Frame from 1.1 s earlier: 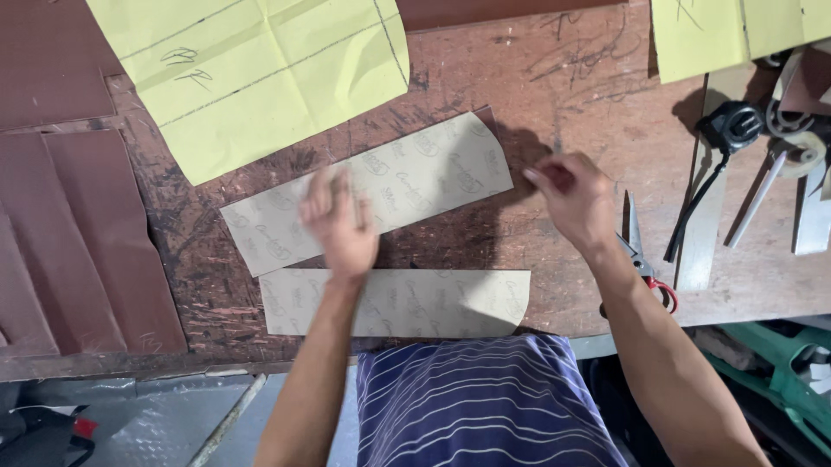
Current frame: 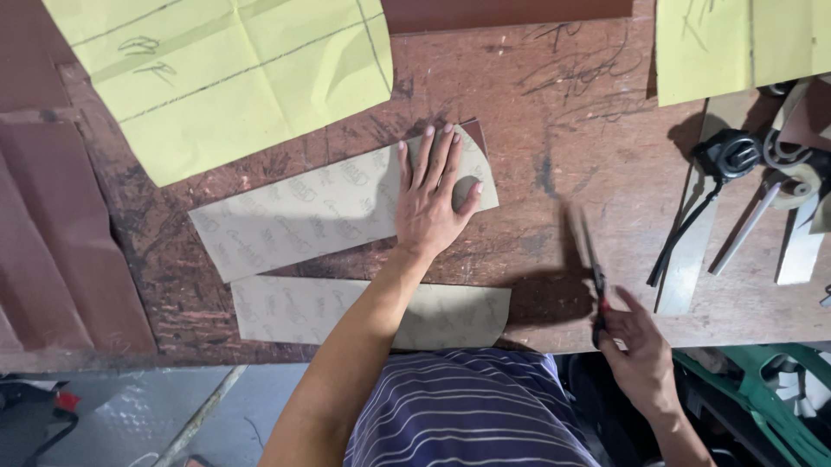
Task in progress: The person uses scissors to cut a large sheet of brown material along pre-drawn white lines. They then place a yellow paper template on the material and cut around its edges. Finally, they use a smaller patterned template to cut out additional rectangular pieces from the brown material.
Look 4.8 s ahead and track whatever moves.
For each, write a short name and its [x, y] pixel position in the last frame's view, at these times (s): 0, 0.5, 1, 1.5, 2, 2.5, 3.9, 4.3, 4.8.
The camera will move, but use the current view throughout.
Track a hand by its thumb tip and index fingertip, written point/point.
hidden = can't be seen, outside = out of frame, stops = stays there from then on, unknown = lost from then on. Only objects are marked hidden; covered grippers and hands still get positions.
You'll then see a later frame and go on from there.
scissors with red and black handles: [595, 275] [503, 242] [494, 221] [497, 221] [494, 212] [495, 209] [472, 178] [522, 172] [726, 269]
left hand: [480, 184]/[455, 135] [472, 184]/[467, 154] [471, 179]/[464, 147] [471, 180]/[465, 147] [471, 180]/[447, 135] [474, 181]/[447, 135] [470, 186]/[435, 134] [474, 186]/[450, 129] [588, 391]/[602, 360]
right hand: [595, 338]/[611, 291] [501, 294]/[501, 268] [491, 273]/[506, 246] [499, 272]/[514, 249] [503, 264]/[515, 240] [513, 261]/[518, 238] [510, 233]/[516, 210] [544, 221]/[562, 193] [638, 231]/[655, 206]

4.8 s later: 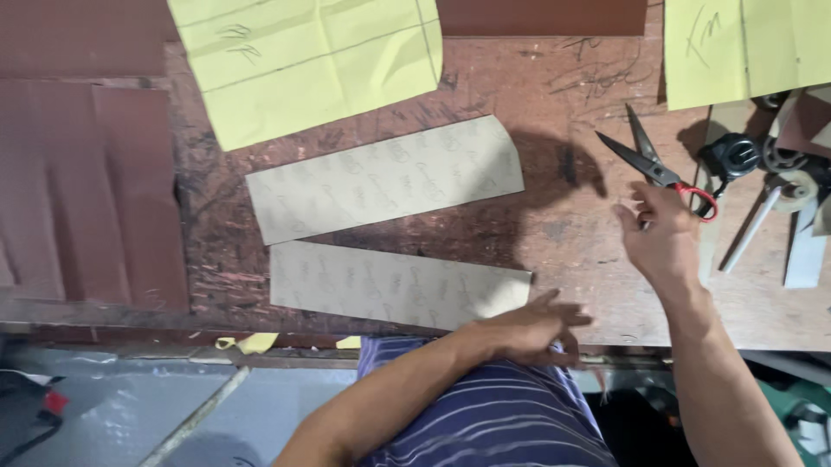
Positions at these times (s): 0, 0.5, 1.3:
beige patterned template piece with brown backing: [387, 179] [396, 173] [465, 287]
left hand: [564, 354]/[579, 328] [302, 191]/[255, 183] [357, 284]/[327, 265]
right hand: [615, 212]/[630, 189] [497, 163]/[516, 143] [568, 301]/[602, 293]

